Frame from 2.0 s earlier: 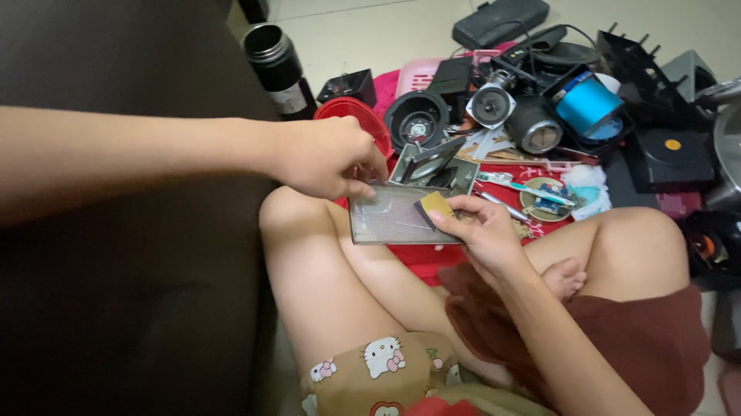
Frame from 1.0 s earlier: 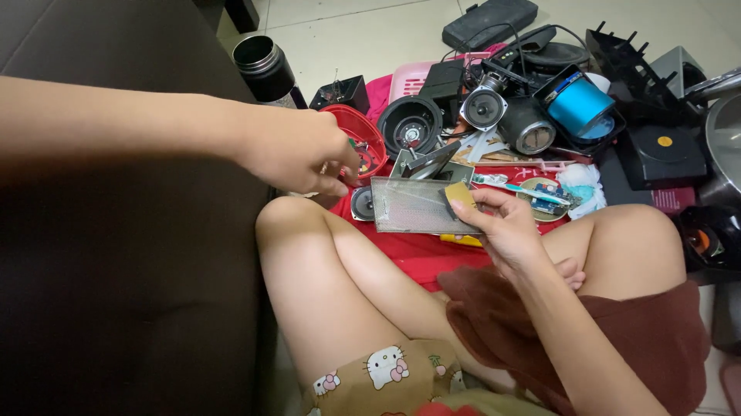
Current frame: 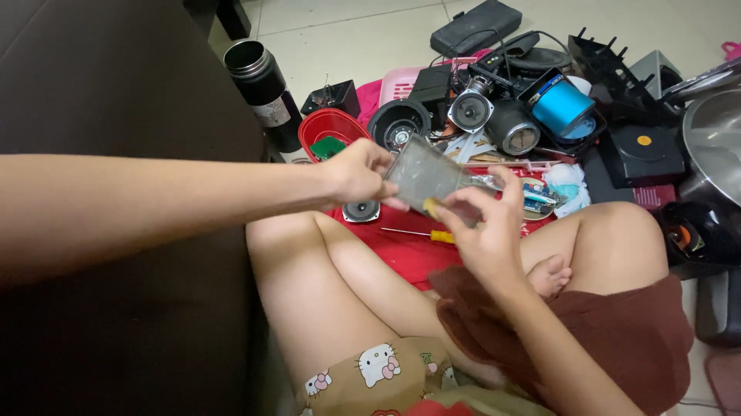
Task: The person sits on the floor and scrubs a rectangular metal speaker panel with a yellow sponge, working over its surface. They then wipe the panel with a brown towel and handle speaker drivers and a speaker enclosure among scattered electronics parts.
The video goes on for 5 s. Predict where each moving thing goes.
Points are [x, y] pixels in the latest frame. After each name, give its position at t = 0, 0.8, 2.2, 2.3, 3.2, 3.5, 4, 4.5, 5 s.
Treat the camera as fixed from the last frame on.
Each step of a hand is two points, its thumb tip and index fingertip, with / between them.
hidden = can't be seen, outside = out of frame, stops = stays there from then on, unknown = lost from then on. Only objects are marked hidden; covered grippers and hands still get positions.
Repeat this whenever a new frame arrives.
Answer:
rectangular metal mesh speaker panel: [431, 181] [418, 199] [393, 216] [394, 213] [416, 215] [409, 213] [412, 209] [407, 204] [409, 203]
small yellow sponge: [433, 208] [398, 200] [381, 204] [384, 204] [416, 197] [396, 207] [378, 212] [428, 199] [391, 216]
left hand: [398, 188]/[404, 175] [396, 211]/[403, 203] [375, 235]/[375, 227] [368, 228]/[374, 215] [382, 220]/[380, 215] [372, 230]/[375, 211] [373, 228]/[378, 206] [365, 220]/[372, 197] [371, 222]/[375, 200]
right hand: [435, 209]/[448, 202] [409, 194]/[417, 193] [377, 209]/[388, 211] [386, 208]/[397, 209] [420, 198]/[430, 198] [395, 208]/[408, 215] [378, 218]/[377, 212] [434, 203]/[433, 200] [387, 222]/[399, 221]

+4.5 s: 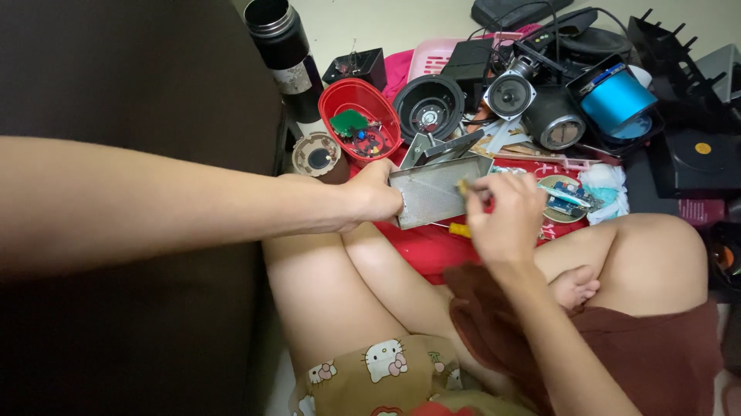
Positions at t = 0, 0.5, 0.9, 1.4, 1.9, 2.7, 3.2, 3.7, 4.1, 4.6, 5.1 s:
rectangular metal mesh speaker panel: [440, 192] [442, 190] [443, 196] [442, 205] [449, 205] [450, 206] [451, 220] [451, 231] [453, 214] [456, 227] [458, 217]
small yellow sponge: [465, 190] [425, 204] [457, 200] [412, 219] [471, 191] [484, 200] [441, 223] [453, 217] [464, 213] [470, 213] [475, 215]
left hand: [394, 204]/[402, 180] [400, 207]/[405, 183] [398, 206]/[408, 186] [397, 209]/[406, 191] [403, 214]/[409, 190] [403, 209]/[414, 190] [404, 220]/[420, 199] [408, 226]/[425, 215] [408, 218]/[422, 195] [416, 231]/[430, 210] [414, 220]/[426, 197]
right hand: [471, 195]/[472, 192] [420, 210]/[433, 211] [460, 205]/[469, 205] [415, 225]/[419, 222] [474, 197]/[481, 197] [484, 198]/[492, 194] [428, 221]/[426, 213] [441, 214]/[441, 209] [451, 209]/[455, 204] [455, 209]/[457, 203] [467, 209]/[466, 202]

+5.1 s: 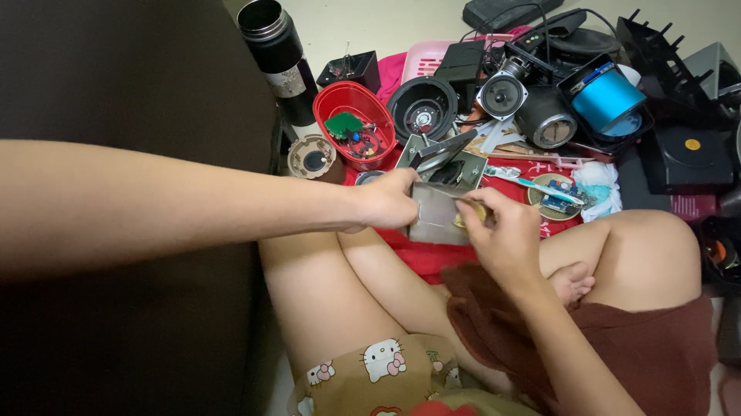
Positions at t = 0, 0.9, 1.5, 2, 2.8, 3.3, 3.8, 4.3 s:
rectangular metal mesh speaker panel: [454, 216] [452, 207] [449, 199] [453, 199] [479, 192] [451, 220] [454, 203] [466, 220]
small yellow sponge: [471, 213] [430, 218] [443, 211] [474, 201] [511, 195] [501, 193] [470, 193] [510, 185]
left hand: [411, 220]/[423, 197] [408, 215]/[421, 190] [400, 209]/[415, 187] [400, 206]/[417, 187] [453, 225]/[439, 148] [415, 209]/[416, 207] [427, 186]/[422, 189] [353, 199]/[348, 191]
right hand: [463, 207]/[461, 200] [431, 216]/[439, 215] [444, 215]/[460, 207] [467, 205]/[483, 201] [507, 190]/[510, 193] [493, 188]/[496, 188] [459, 198]/[476, 191] [497, 184]/[508, 185]

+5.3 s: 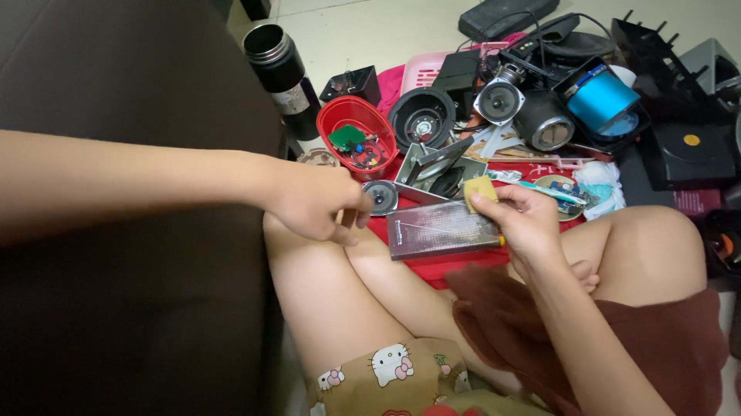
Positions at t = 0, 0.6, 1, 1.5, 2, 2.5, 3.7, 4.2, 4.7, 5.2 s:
rectangular metal mesh speaker panel: [445, 229] [452, 224] [462, 210] [451, 208] [443, 223] [443, 237] [447, 228] [450, 224] [451, 230] [447, 233]
small yellow sponge: [479, 193] [491, 187] [513, 176] [446, 209] [431, 219] [423, 224] [431, 217] [448, 201] [444, 199] [455, 199]
left hand: [350, 241]/[352, 230] [362, 213]/[356, 201] [423, 205]/[416, 205] [424, 193]/[418, 189] [415, 189]/[417, 199] [425, 201]/[432, 212] [428, 187]/[432, 199] [422, 185]/[427, 192] [419, 200]/[430, 213] [433, 213]/[441, 220]
right hand: [467, 197]/[480, 194] [477, 189]/[492, 187] [501, 178]/[512, 175] [446, 211]/[459, 211] [429, 220]/[432, 213] [421, 226]/[423, 218] [429, 220]/[430, 214] [441, 207]/[447, 201] [439, 202]/[446, 201] [451, 200]/[456, 196]

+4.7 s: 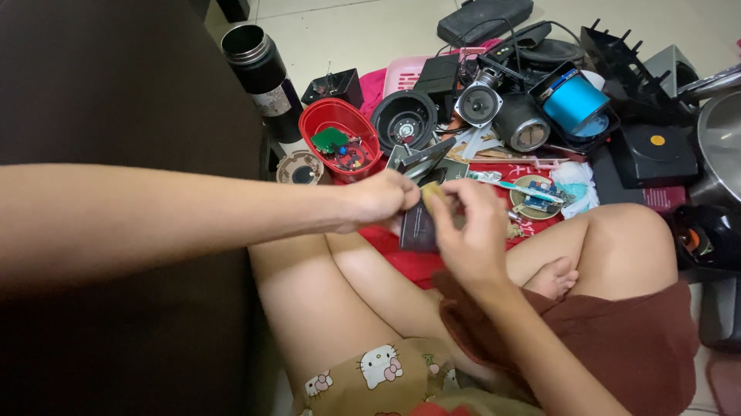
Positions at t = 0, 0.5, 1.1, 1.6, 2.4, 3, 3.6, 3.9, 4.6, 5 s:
rectangular metal mesh speaker panel: [440, 226] [436, 230] [433, 212] [437, 211] [438, 208] [437, 206] [440, 222] [448, 195] [418, 233] [416, 228]
small yellow sponge: [434, 195] [445, 196] [490, 181] [471, 199] [477, 196] [449, 214] [433, 214] [486, 205] [456, 197] [454, 191]
left hand: [408, 198]/[419, 211] [422, 210]/[430, 217] [407, 192]/[412, 200] [402, 185]/[410, 198] [401, 181]/[410, 195] [401, 180]/[409, 192] [408, 203]/[418, 210] [408, 185]/[415, 193] [434, 224]/[429, 221] [428, 225]/[424, 213]
right hand: [429, 199]/[436, 197] [441, 197]/[446, 193] [489, 176]/[493, 174] [472, 200]/[478, 193] [476, 197]/[481, 192] [448, 212]/[452, 208] [433, 205]/[447, 209] [476, 193]/[485, 192] [440, 192]/[451, 186] [443, 187]/[458, 178]

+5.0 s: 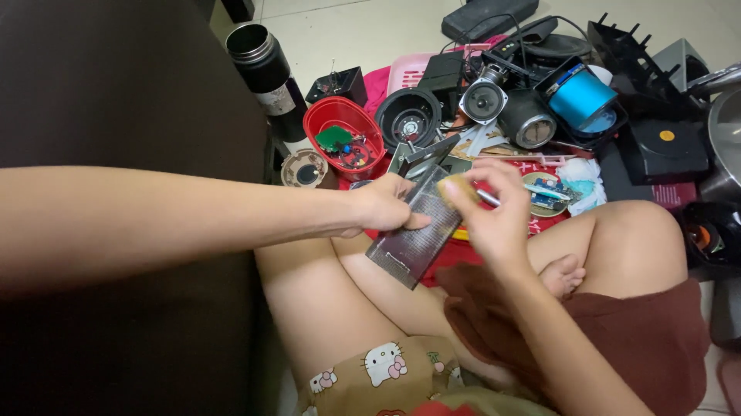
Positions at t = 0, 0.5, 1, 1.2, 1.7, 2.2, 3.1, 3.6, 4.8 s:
rectangular metal mesh speaker panel: [419, 228] [416, 233] [406, 241] [410, 228] [413, 222] [410, 225] [417, 202] [414, 213] [357, 203]
small yellow sponge: [456, 191] [458, 190] [437, 211] [427, 212] [456, 195] [450, 211] [443, 214] [438, 215] [411, 207]
left hand: [430, 224]/[427, 212] [428, 232]/[427, 219] [419, 243]/[417, 225] [422, 230]/[419, 215] [424, 225]/[422, 209] [424, 225]/[420, 213] [426, 203]/[420, 192] [425, 215]/[423, 200] [358, 223]/[359, 207]
right hand: [445, 186]/[460, 178] [446, 186]/[465, 182] [431, 204]/[443, 202] [421, 207]/[438, 203] [452, 190]/[467, 186] [444, 205]/[457, 200] [439, 210]/[453, 206] [434, 210]/[447, 205] [398, 209]/[408, 199]

